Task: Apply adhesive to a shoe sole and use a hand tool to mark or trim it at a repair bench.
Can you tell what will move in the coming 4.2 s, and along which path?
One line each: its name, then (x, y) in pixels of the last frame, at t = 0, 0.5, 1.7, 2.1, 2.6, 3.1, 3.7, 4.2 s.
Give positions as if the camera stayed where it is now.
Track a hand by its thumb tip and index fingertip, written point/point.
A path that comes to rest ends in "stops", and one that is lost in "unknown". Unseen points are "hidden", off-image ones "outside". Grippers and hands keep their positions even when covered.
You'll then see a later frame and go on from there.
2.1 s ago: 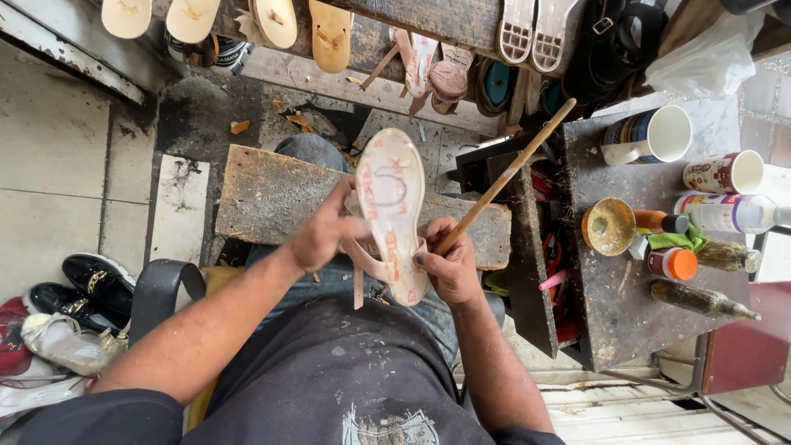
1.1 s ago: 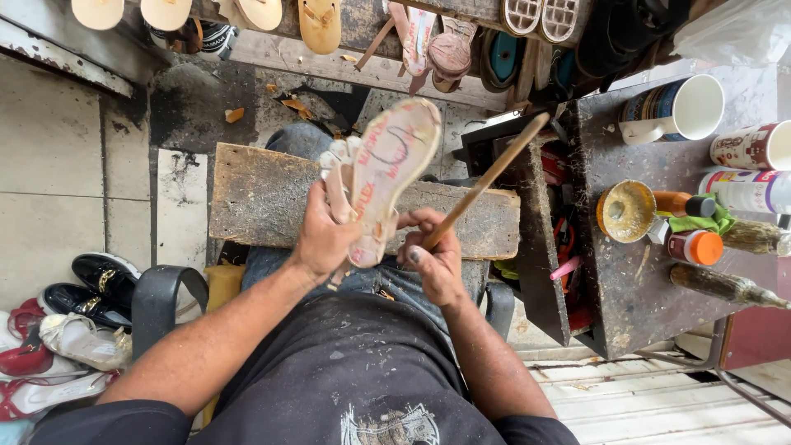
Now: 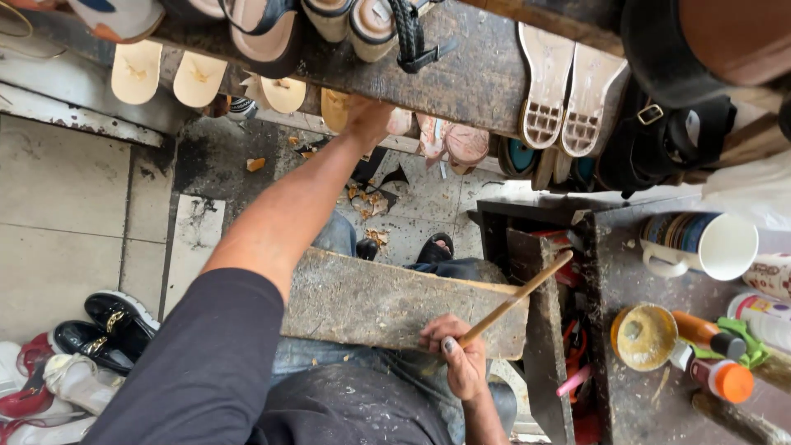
pink strappy sandal with flower: (397, 121) (403, 116) (409, 118) (409, 118) (409, 118) (410, 120) (413, 119) (407, 113)
long wooden glue brush: (501, 309) (509, 298) outside (523, 403) (527, 385) (533, 382) stops
left hand: (379, 109)/(366, 84) (396, 114)/(375, 83) (358, 250)/(358, 223) (405, 220)/(405, 202) (465, 168)/(451, 136) (411, 137)/(392, 125) (409, 116)/(410, 110) (396, 82)/(404, 77)
right hand: (448, 341)/(432, 345) (455, 324)/(438, 331) (561, 424)/(542, 420) (446, 351)/(456, 352) (459, 345)/(464, 351) (464, 348)/(465, 351) (455, 345)/(462, 351) (459, 343)/(463, 345)

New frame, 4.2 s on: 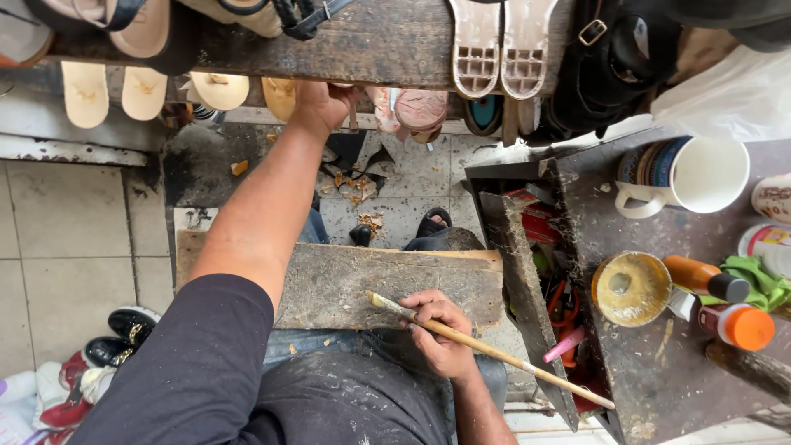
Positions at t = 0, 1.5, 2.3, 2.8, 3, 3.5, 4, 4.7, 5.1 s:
pink strappy sandal with flower: (346, 89) (394, 358) (391, 373) (389, 347) (385, 353) (396, 345) (394, 353) (392, 360) (392, 362)
long wooden glue brush: (492, 351) (765, 416) outside (681, 396) outside outside outside (578, 398) (577, 386)
left hand: (328, 57)/(339, 51) (346, 350)/(373, 334) (359, 345)/(393, 342) (353, 330)/(385, 312) (356, 327)/(382, 335) (368, 328)/(389, 332) (369, 336)/(377, 346) (367, 344)/(379, 347) (370, 346)/(380, 349)
right hand: (413, 325)/(418, 326) (645, 315)/(657, 317) (668, 292)/(682, 302) (660, 385)/(661, 372) (425, 416)/(444, 414) (377, 402)/(381, 406) (407, 380)/(403, 394) (450, 321)/(458, 326) (443, 345)/(447, 355)

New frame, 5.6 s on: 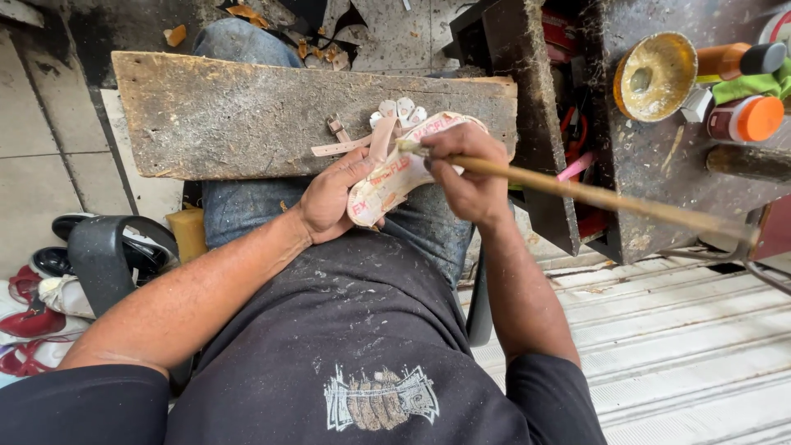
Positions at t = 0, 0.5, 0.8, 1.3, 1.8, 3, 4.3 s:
pink strappy sandal with flower: (402, 171) (398, 171) (409, 176) (424, 181) (389, 154) (382, 144) (384, 139)
long wooden glue brush: (575, 190) (600, 118) (600, 112) (720, 157) outside (555, 172) (537, 177)
left hand: (375, 158)/(390, 161) (377, 161)/(392, 158) (387, 179)/(402, 166) (387, 190)/(402, 181) (351, 167)/(369, 140) (349, 152)/(368, 142) (347, 140)/(372, 135)
right hand: (432, 157)/(434, 163) (435, 145)/(433, 141) (451, 146)/(454, 140) (553, 108)/(554, 103) (687, 68)/(695, 77) (449, 104)/(458, 111) (458, 97)/(458, 103)

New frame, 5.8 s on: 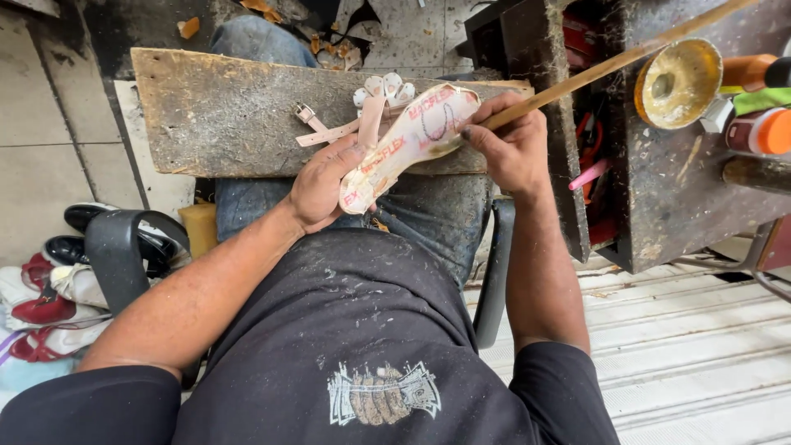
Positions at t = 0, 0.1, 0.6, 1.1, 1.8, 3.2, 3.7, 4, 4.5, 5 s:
long wooden glue brush: (593, 74) (571, 79) (624, 167) outside outside outside outside outside (622, 197) (575, 219)
right hand: (463, 128)/(475, 119) (448, 146)/(456, 133) (451, 134)/(463, 140) (702, 80)/(721, 85) (704, 80)/(729, 77) (774, 77)/(775, 92) (755, 70)/(754, 88) outside/(790, 139) (487, 142)/(495, 148) (485, 138)/(494, 147)

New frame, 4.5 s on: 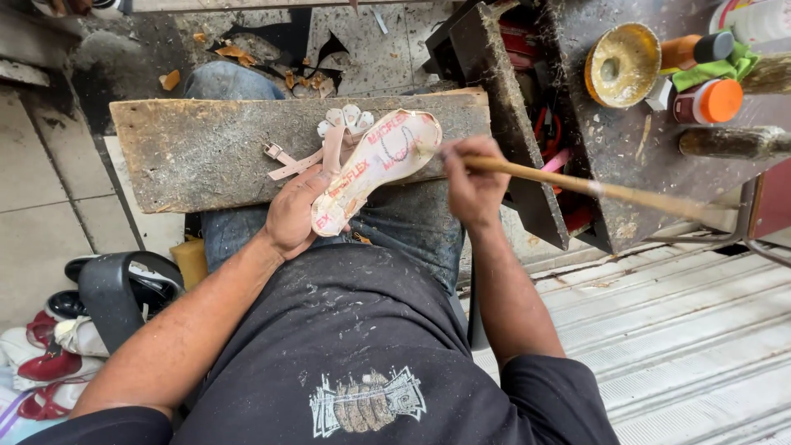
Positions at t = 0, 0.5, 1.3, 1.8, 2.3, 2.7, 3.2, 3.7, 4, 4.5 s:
pink strappy sandal with flower: (371, 167) (373, 165) (372, 165) (184, 41) outside outside outside stops
long wooden glue brush: (575, 183) (535, 210) (532, 163) (501, 150) (497, 142) (487, 129) (518, 101) (728, 204) (580, 63) (690, 206)
yellow glue bowl: (623, 66) (623, 66) (623, 66) (623, 66) (623, 66) (623, 66) (623, 66) (623, 66) (626, 63) (766, 124)
left hand: (332, 172)/(348, 173) (332, 170)/(349, 173) (331, 168)/(343, 166) (139, 89)/(154, 40) outside outside (322, 196)/(316, 104) (329, 202)/(326, 120) (329, 206)/(327, 124) (327, 204)/(321, 125)
right hand: (445, 150)/(452, 154) (442, 146)/(450, 153) (401, 208)/(410, 207) (408, 182)/(423, 180) (410, 173)/(416, 173) (408, 160)/(416, 162) (390, 102)/(385, 129) (617, 133)/(595, 123) (608, 126)/(635, 94) (700, 164)/(731, 167)

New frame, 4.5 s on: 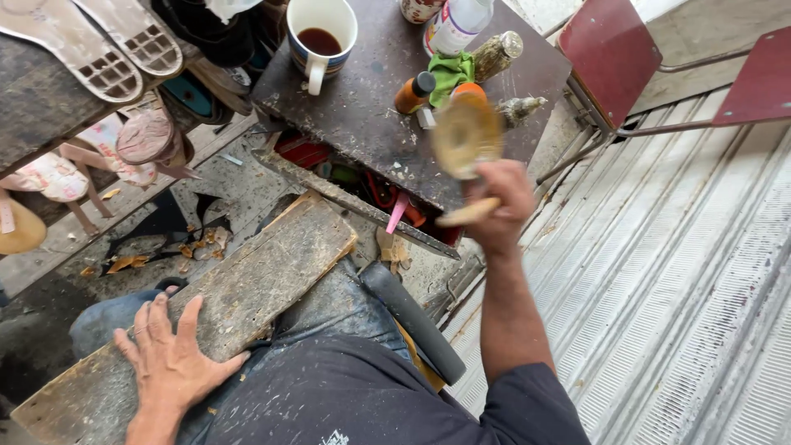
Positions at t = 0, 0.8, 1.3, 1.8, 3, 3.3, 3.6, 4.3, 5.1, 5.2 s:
long wooden glue brush: (470, 213) (613, 110) (447, 61) (433, 47) (395, 226) (403, 158) (425, 182) (499, 262) outside outside
yellow glue bowl: (466, 136) (530, 112) stops
small plastic jar: (456, 109) (456, 109) (457, 108) (452, 102) (304, 318) (301, 237) (349, 155) (326, 156) stops
orange jar lid: (468, 93) (468, 93) (468, 99) (465, 90) (367, 221) (438, 171) (432, 184) stops
beige sole with grid heel: (72, 47) (72, 47) (72, 47) (72, 47) (72, 47) (72, 47) (72, 47) (83, 51) (153, 270) (173, 262)
left hand: (245, 359)/(199, 304) (247, 363)/(200, 301) (248, 359)/(202, 302) (265, 346)/(200, 288) (324, 350)/(313, 296) (324, 263)/(304, 210) (374, 169)/(354, 138) (118, 99)/(115, 121) (178, 303)/(155, 255) (206, 315)/(182, 265)
right hand: (453, 182)/(474, 171) (551, 146)/(574, 130) (455, 116)/(470, 91) (448, 104)/(459, 91) (364, 245)/(372, 202) (428, 180)/(442, 166) (456, 202)/(464, 198) (478, 250)/(460, 237) outside outside

